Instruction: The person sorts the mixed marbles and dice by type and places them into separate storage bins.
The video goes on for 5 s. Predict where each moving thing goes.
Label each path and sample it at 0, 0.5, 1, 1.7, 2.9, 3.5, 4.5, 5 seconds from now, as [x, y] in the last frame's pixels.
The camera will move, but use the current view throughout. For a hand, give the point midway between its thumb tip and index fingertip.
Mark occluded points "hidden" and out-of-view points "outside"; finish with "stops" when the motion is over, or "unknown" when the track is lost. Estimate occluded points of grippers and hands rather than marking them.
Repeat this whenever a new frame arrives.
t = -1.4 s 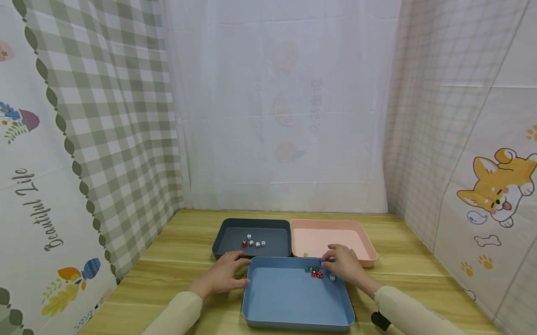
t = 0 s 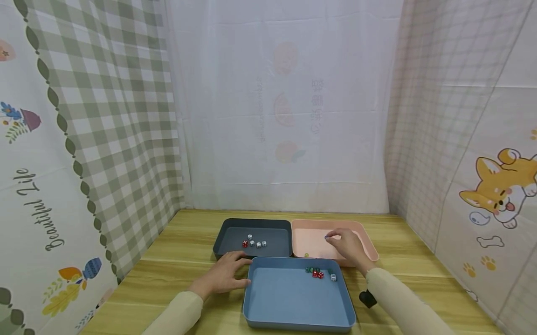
dark blue marble: [326, 238] [323, 241] [312, 239] [312, 239] [312, 239] [312, 239] hidden hidden
right hand: [332, 241] [333, 244] [334, 241] [336, 243] [329, 255] [324, 267] [325, 274] [325, 275]

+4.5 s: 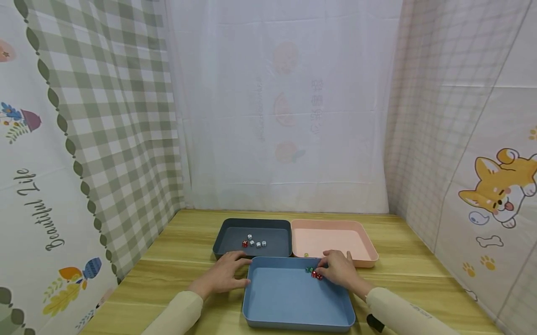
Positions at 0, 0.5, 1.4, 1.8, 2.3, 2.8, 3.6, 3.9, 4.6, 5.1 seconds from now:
clear greenish marble: [316, 270] [316, 270] [316, 268] [315, 261] [316, 251] [324, 241] [331, 235] [332, 237] [325, 235] [325, 235]
right hand: [324, 274] [324, 275] [322, 273] [322, 264] [323, 254] [330, 245] [339, 237] [339, 239] [344, 237] [336, 241]

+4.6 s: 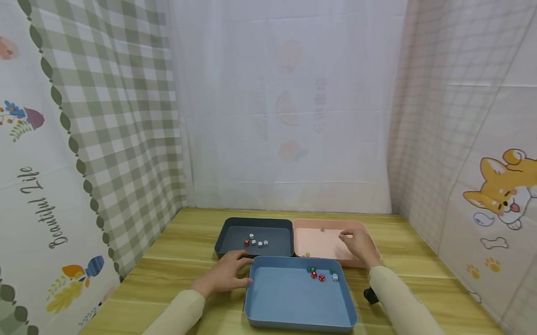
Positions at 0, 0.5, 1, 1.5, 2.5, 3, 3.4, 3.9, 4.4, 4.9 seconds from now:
clear greenish marble: [331, 271] [331, 271] [331, 271] [331, 271] [331, 271] [331, 271] [332, 271] [332, 271] [326, 268] [325, 259]
right hand: [347, 238] [338, 241] [337, 243] [337, 249] [335, 268] [337, 273] [337, 274] [337, 275] [332, 272] [330, 261]

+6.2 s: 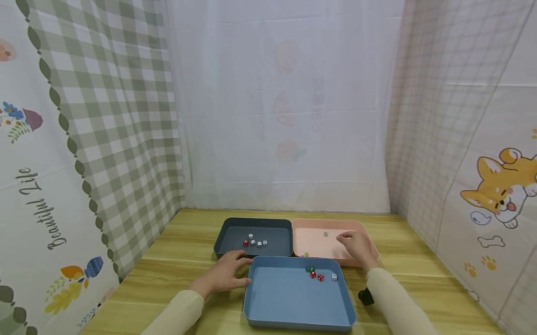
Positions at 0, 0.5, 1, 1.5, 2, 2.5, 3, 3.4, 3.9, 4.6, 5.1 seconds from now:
clear greenish marble: [338, 238] [326, 235] stops
right hand: [345, 240] [343, 239] [349, 238] [342, 240] [337, 244] [334, 249] [328, 256] [323, 262] [320, 269] [320, 273] [319, 275]

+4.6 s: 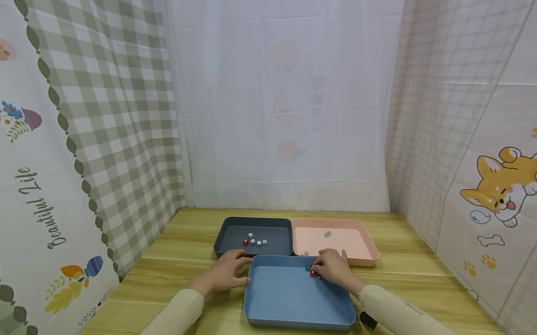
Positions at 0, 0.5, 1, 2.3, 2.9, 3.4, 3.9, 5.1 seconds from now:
green glass marble: [312, 268] [312, 268] [311, 263] [324, 244] [336, 239] [334, 240] [334, 239] [323, 235]
right hand: [320, 272] [319, 274] [318, 267] [331, 248] [344, 242] stops

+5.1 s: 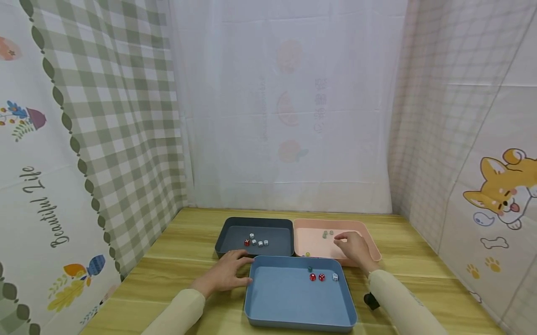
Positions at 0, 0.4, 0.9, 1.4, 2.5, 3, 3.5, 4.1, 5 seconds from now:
teal glass marble: [310, 269] [310, 269] [310, 269] [310, 269] [308, 271] [294, 269] [294, 269] [294, 269] [287, 269]
right hand: [341, 243] [336, 246] [329, 253] [321, 263] [314, 274] [311, 272] [307, 266] [298, 265] [291, 273]

